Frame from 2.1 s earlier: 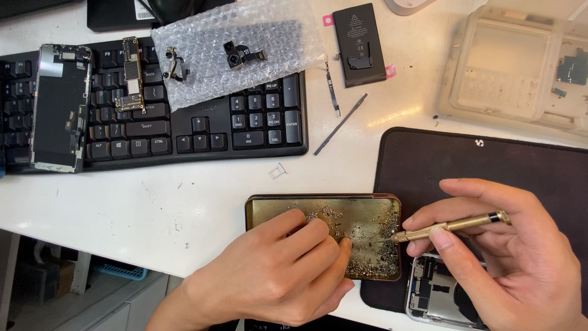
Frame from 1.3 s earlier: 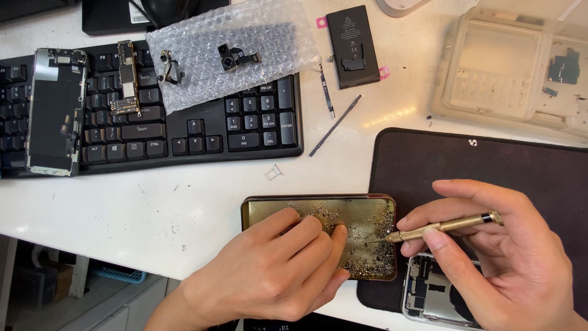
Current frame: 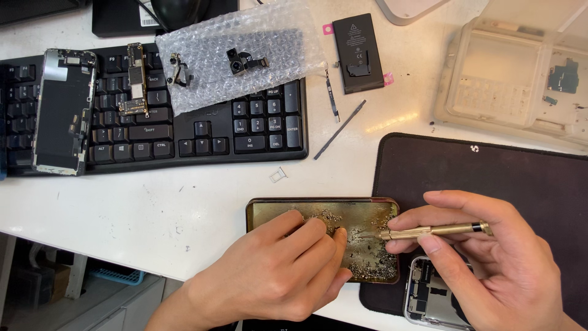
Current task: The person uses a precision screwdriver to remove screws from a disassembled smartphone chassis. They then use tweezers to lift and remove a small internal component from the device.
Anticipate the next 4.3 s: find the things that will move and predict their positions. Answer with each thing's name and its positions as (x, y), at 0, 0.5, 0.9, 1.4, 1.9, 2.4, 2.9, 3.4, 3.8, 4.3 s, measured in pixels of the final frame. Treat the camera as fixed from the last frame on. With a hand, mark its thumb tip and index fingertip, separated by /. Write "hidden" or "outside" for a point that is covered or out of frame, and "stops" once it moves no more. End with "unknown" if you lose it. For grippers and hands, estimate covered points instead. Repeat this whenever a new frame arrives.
left hand: (341, 274)/(335, 239) (346, 278)/(329, 254) (329, 265)/(319, 239) (297, 294)/(295, 268) (316, 294)/(315, 253) (319, 299)/(287, 276) (320, 303)/(297, 272) (322, 285)/(309, 241) (321, 297)/(290, 272) (320, 278)/(293, 258)
right hand: (434, 241)/(434, 195) (436, 239)/(435, 195) (441, 233)/(439, 189) (436, 234)/(436, 189) (441, 230)/(441, 184) (437, 233)/(436, 188) (436, 233)/(435, 190) (436, 236)/(435, 194) stops

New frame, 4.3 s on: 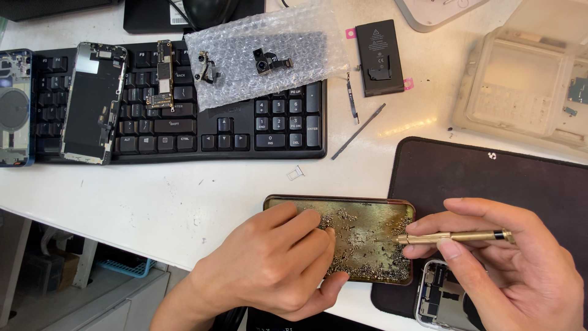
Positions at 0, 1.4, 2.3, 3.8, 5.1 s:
gold precision screwdriver: (449, 237) (448, 232) (445, 233) (423, 240) (417, 238)
left hand: (338, 276)/(312, 255) (336, 272)/(336, 232) (337, 270)/(333, 231) (335, 273)/(328, 243) (329, 257)/(326, 243)
right hand: (454, 245)/(454, 200) (454, 237)/(455, 194) (450, 238)/(452, 195) (432, 252)/(422, 215) (432, 250)/(419, 211)

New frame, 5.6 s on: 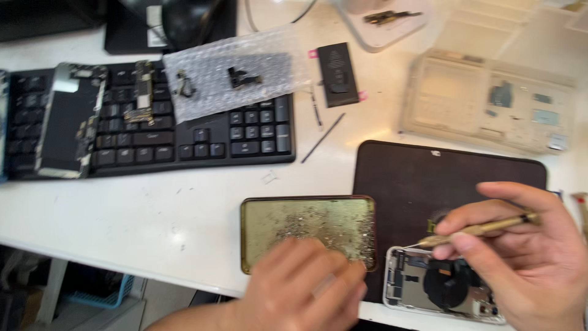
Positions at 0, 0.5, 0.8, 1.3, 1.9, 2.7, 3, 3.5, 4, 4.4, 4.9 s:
gold precision screwdriver: (473, 231) outside outside outside outside outside outside outside (512, 324) stops
white open smartphone chassis: (447, 284) (447, 284) (447, 284) (446, 282) (443, 279) (463, 283) (462, 282) (471, 288) stops
left hand: (352, 281)/(355, 265) (428, 322)/(427, 285) (424, 313)/(422, 281) (416, 304)/(420, 280) (414, 302)/(418, 278) (456, 330)/(465, 258) (467, 328)/(476, 258) outside/(482, 259) outside/(477, 258) outside/(478, 259) outside/(482, 259)
right hand: (466, 236)/(489, 189) outside outside outside outside outside outside outside (498, 330)/outside outside (498, 326)/(514, 330)

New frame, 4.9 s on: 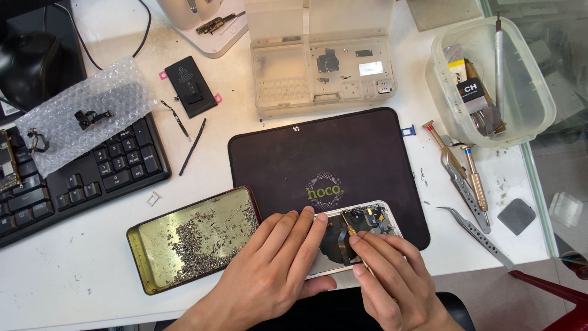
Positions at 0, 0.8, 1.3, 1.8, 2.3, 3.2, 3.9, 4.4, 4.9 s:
gold precision screwdriver: (366, 262) (364, 263) (362, 260) (361, 261) (364, 259) (359, 259) (358, 259) (357, 259) (398, 287)
left hand: (333, 283)/(317, 215) (330, 282)/(328, 227) (333, 284)/(327, 237) stops
right hand: (362, 267)/(363, 265) (354, 270)/(351, 257) (355, 272)/(358, 252) (357, 269)/(353, 256) (358, 270)/(354, 250) (352, 265)/(348, 244) (353, 271)/(348, 243) (353, 268)/(347, 243) (396, 300)/(404, 281)

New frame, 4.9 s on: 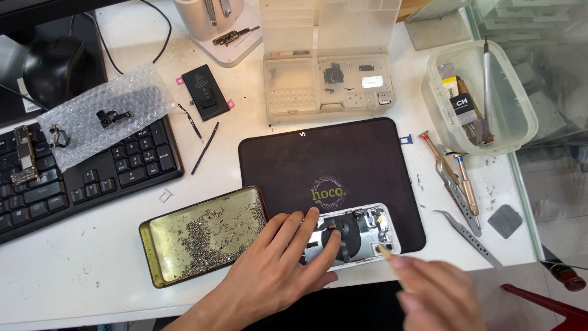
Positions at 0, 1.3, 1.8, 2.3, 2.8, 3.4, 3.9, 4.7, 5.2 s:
gold precision screwdriver: (402, 280) (421, 252) (418, 251) stops
left hand: (334, 277)/(333, 232) (349, 275)/(351, 215) (346, 270)/(356, 218) (345, 272)/(357, 217) (344, 273)/(354, 215) (344, 272)/(355, 217) (342, 272)/(351, 210) (348, 275)/(364, 214) (349, 275)/(364, 215)
right hand: (400, 294)/(408, 274) (375, 260)/(406, 222) (373, 261)/(405, 223) (373, 262)/(403, 221) stops

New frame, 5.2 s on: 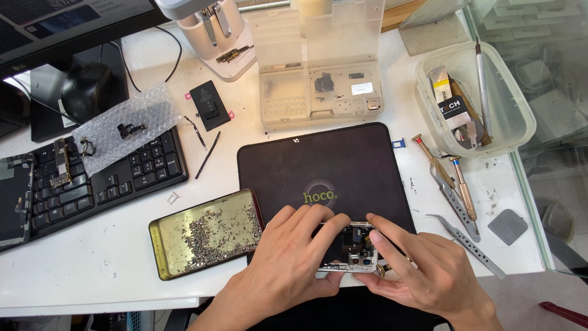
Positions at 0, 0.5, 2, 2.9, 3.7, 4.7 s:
gold precision screwdriver: (400, 260) (399, 261) (400, 261) (399, 261) (395, 261) (413, 278)
left hand: (334, 280)/(345, 220) (335, 279)/(347, 221) (332, 279)/(344, 221) (334, 281)/(344, 220) (330, 278)/(332, 216) (324, 276)/(308, 214)
right hand: (358, 271)/(378, 228) (358, 272)/(379, 226) (358, 271)/(377, 226) (358, 272)/(377, 225) (359, 276)/(372, 213) (404, 269)/(407, 258)

